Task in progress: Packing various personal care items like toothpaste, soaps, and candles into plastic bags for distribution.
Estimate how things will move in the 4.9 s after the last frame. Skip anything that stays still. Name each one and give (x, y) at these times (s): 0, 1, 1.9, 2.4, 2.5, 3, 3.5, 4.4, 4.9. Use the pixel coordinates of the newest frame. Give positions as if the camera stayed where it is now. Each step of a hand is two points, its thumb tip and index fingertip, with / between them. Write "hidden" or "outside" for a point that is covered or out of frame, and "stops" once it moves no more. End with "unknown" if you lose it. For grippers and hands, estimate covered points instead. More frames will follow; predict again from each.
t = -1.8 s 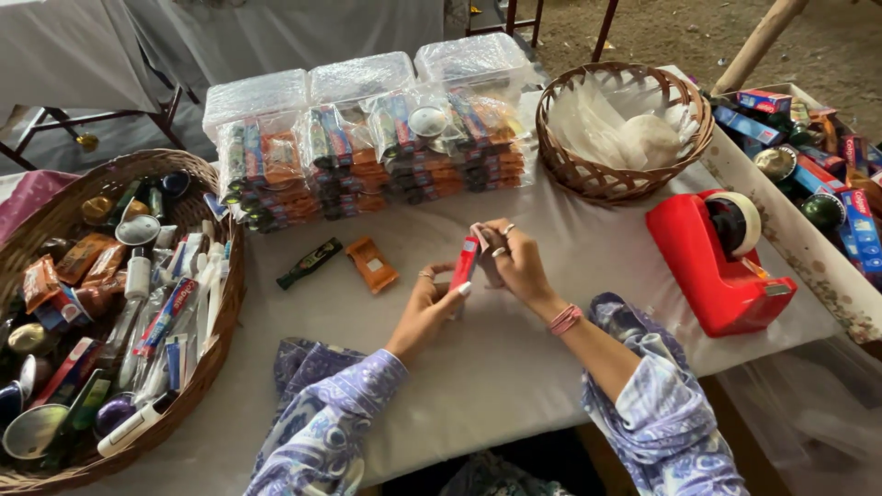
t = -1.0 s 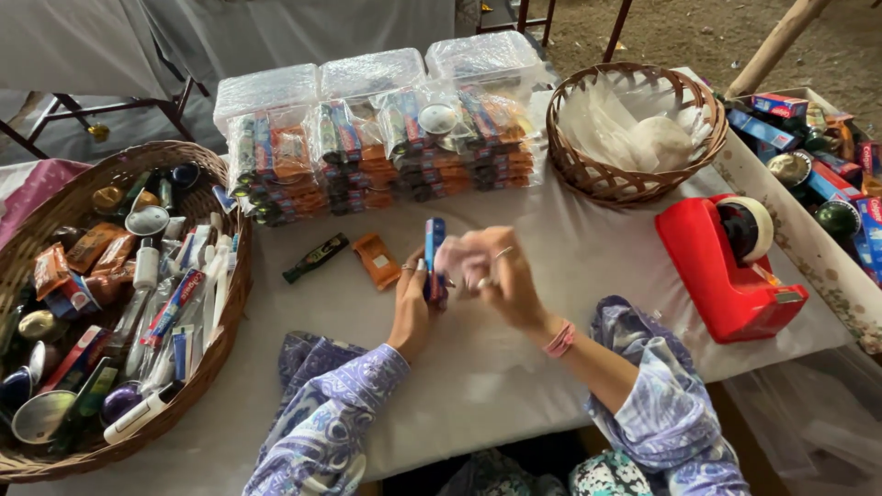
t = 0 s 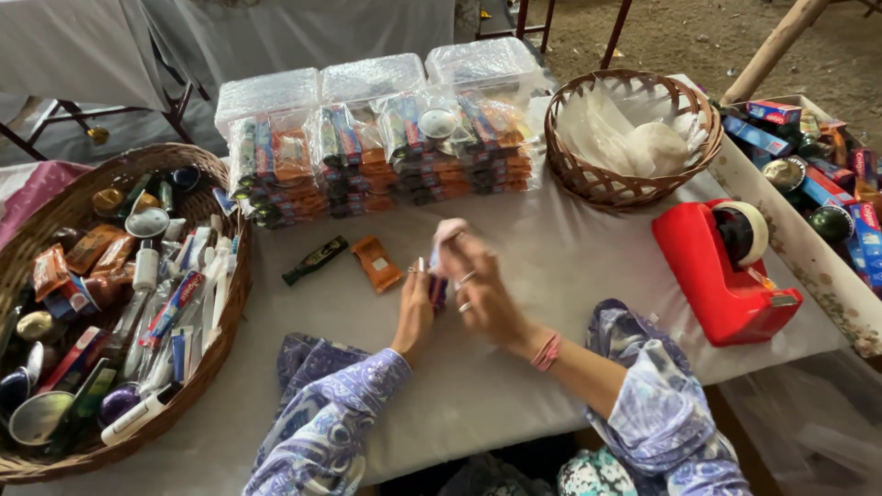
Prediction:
red and blue toothpaste box: (438, 287) (429, 259) (441, 271) (419, 257) (424, 262) (469, 236) (486, 233) (521, 226) (521, 226)
orange soap packet: (376, 263) (376, 263) (376, 263) (376, 263) (376, 263) (376, 263) (417, 258) (439, 257) (437, 274)
pink cloth: (446, 242) (446, 292) (492, 244) (444, 278) (462, 263) (493, 247) (518, 208) (427, 283) (439, 268)
left hand: (426, 268)/(439, 267) (409, 268)/(434, 281) (444, 276)/(456, 273) (417, 261)/(428, 261) (418, 261)/(428, 262) (436, 271)/(427, 259) (412, 265)/(404, 241) (381, 261)/(441, 255) (390, 261)/(448, 255)
right hand: (462, 288)/(447, 246) (455, 305)/(441, 297) (497, 234)/(497, 231) (456, 291)/(453, 281) (474, 269)/(472, 264) (484, 259)/(489, 233) (518, 225)/(515, 210) (442, 312)/(409, 283) (465, 296)/(426, 270)

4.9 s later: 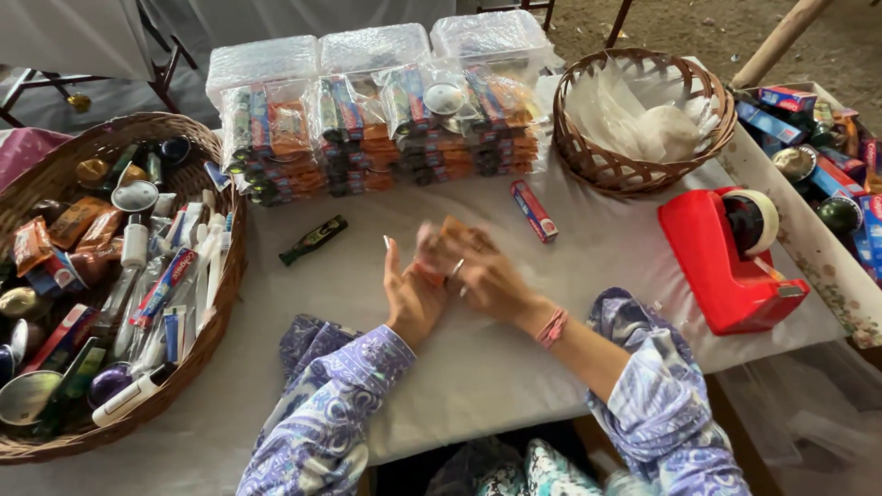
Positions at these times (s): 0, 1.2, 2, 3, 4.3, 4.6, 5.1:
orange soap packet: (438, 255) (442, 267) (480, 285) (462, 251) (442, 262) (470, 241) (524, 200)
small dark green bottle: (314, 240) (314, 240) (314, 240) (314, 240) (314, 240) (314, 240) (367, 224)
pink cloth: (438, 248) (463, 242) (475, 252) (498, 229) (438, 240) (488, 233) (491, 214)
left hand: (388, 241)/(448, 235) (457, 262)/(451, 247) (478, 282)/(460, 257) (463, 265)/(462, 252) (400, 254)/(456, 261) (372, 237)/(364, 231) (360, 244)/(352, 240)
right hand: (464, 277)/(425, 250) (473, 248)/(472, 233) (483, 234)/(483, 229) (483, 227)/(495, 227) (447, 277)/(441, 217) (499, 238)/(486, 211) (506, 227)/(492, 199)

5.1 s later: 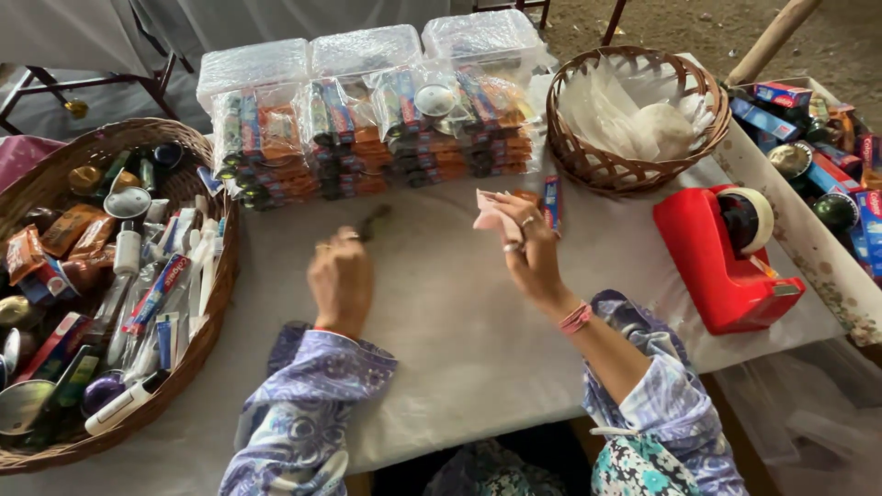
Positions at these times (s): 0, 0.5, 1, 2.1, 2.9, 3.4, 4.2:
red and blue toothpaste box: (553, 205) (553, 205) (553, 205) (553, 205) (553, 205) (553, 205) (472, 235)
orange soap packet: (526, 203) (524, 216) (524, 216) (524, 216) (524, 216) (524, 216) (451, 247)
small dark green bottle: (367, 226) (402, 242) (410, 247) (472, 269) (444, 223) (424, 225) (430, 254)
pink cloth: (493, 216) (440, 241) (448, 267) (492, 251) (450, 248) (439, 266) (488, 217)
left hand: (360, 245)/(352, 241) (391, 232)/(378, 223) (390, 228)/(386, 217) (470, 287)/(471, 310) (452, 261)/(440, 259) (417, 244)/(448, 274) (440, 266)/(422, 283)
right hand: (508, 229)/(494, 201) (472, 262)/(452, 225) (452, 269)/(435, 260) (506, 221)/(478, 242) (442, 271)/(434, 254) (453, 284)/(446, 257) (497, 228)/(486, 216)

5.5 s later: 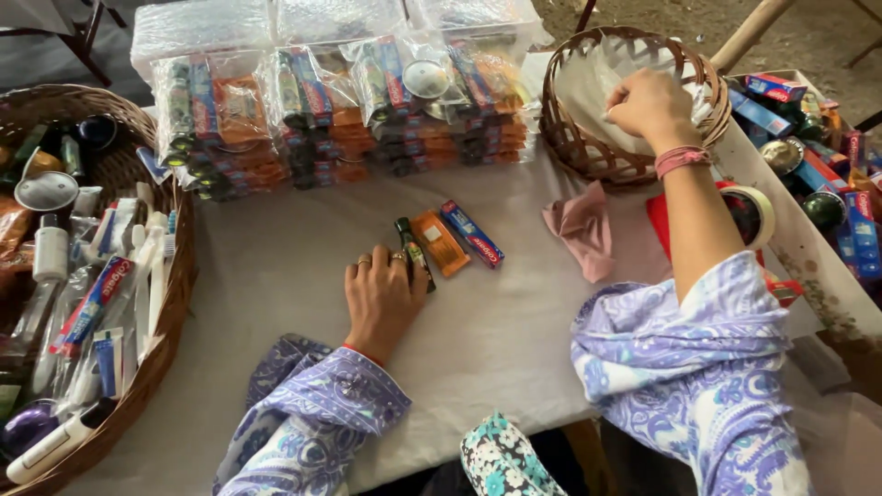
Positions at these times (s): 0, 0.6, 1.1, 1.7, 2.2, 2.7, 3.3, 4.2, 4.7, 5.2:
clear plastic bag: hidden hidden hidden hidden hidden hidden (432, 133) (407, 229) (402, 236) (420, 234)
clear plastic bag: hidden hidden hidden hidden hidden hidden hidden (422, 208) (521, 134) (594, 85)
left hand: (418, 262)/(403, 265) (417, 262)/(403, 265) (418, 261)/(404, 263) (420, 258)/(408, 259) (419, 258)/(407, 260) (419, 259)/(406, 261) (385, 234)/(396, 216) (385, 239)/(375, 231) (373, 235)/(380, 243) (390, 249)/(385, 238)
right hand: (608, 116)/(610, 111) (603, 124)/(591, 118) (591, 130)/(594, 129) (609, 116)/(603, 111) (627, 108)/(622, 104) (628, 106)/(625, 103) (452, 235)/(448, 226) (450, 236)/(473, 188) (572, 152)/(563, 139) (598, 120)/(581, 102)

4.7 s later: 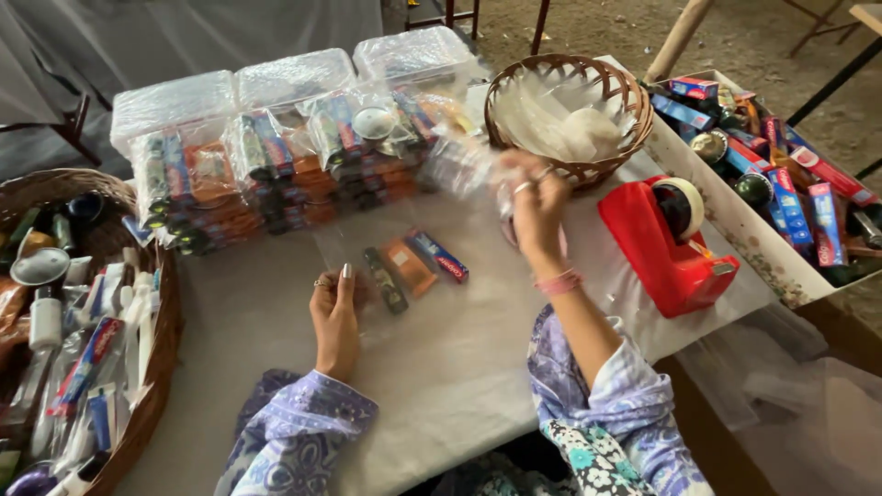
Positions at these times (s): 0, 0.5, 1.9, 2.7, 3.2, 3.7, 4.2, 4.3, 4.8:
clear plastic bag: (372, 269) (389, 265) (403, 279) (574, 337) (586, 318) (585, 331) (387, 258) (349, 250) (351, 265)
clear plastic bag: (462, 163) (532, 110) (543, 110) (586, 249) (594, 255) (589, 259) (598, 278) stops
red tape dispenser: (666, 247) (666, 247) (666, 247) (666, 247) (657, 240) (652, 237) (643, 234) (647, 247) (647, 247)
left hand: (345, 271)/(353, 278) (362, 282)/(356, 272) (371, 279)/(370, 272) (581, 314)/(575, 304) (595, 310)/(588, 300) (593, 298)/(582, 297) (360, 244)/(375, 245) (307, 250)/(321, 253) (314, 273)/(316, 251)
right hand: (515, 172)/(504, 161) (541, 139)/(523, 125) (571, 109)/(568, 98) (628, 270)/(629, 263) (676, 277)/(706, 259) (696, 274)/(719, 245) (664, 250)/(716, 205) (595, 257)/(609, 219) (410, 239)/(421, 221)

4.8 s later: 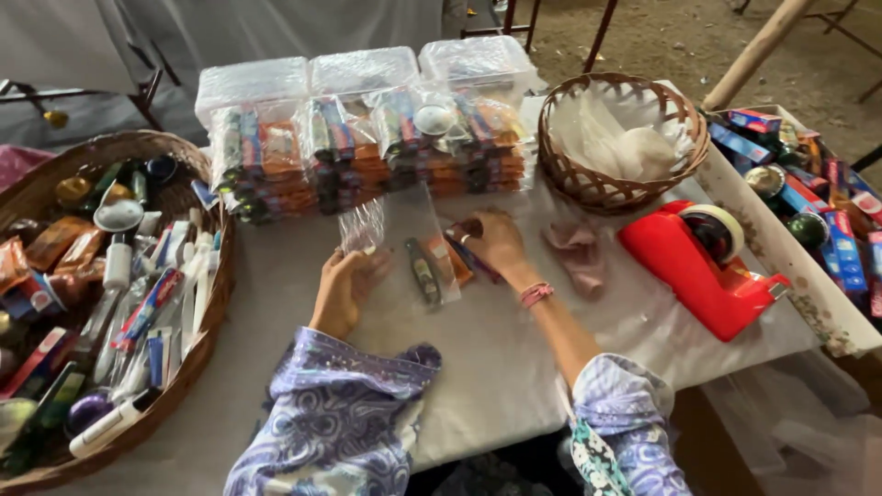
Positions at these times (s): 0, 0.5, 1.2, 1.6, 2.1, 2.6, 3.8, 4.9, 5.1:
small dark green bottle: (423, 271) (423, 271) (489, 198) (477, 217) (443, 253) (455, 241) (442, 260) stops
clear plastic bag: (397, 251) (432, 250) (440, 268) (437, 266) (459, 293) (452, 291) (454, 282) (448, 270) (438, 261)
left hand: (362, 254)/(366, 234) (397, 247)/(418, 243) (405, 259)/(411, 255) (413, 261)/(421, 256) (440, 280)/(445, 269) (425, 337)/(388, 305) (449, 282)/(454, 277) (432, 271)/(443, 263) (431, 271)/(440, 265)
right hand: (456, 233)/(467, 217) (434, 283)/(424, 257) (475, 212)/(496, 176) (472, 219)/(503, 188) (442, 255)/(452, 215) (458, 225)/(466, 197) (457, 230)/(469, 225) (460, 456)/(454, 453) (467, 276)/(469, 265)

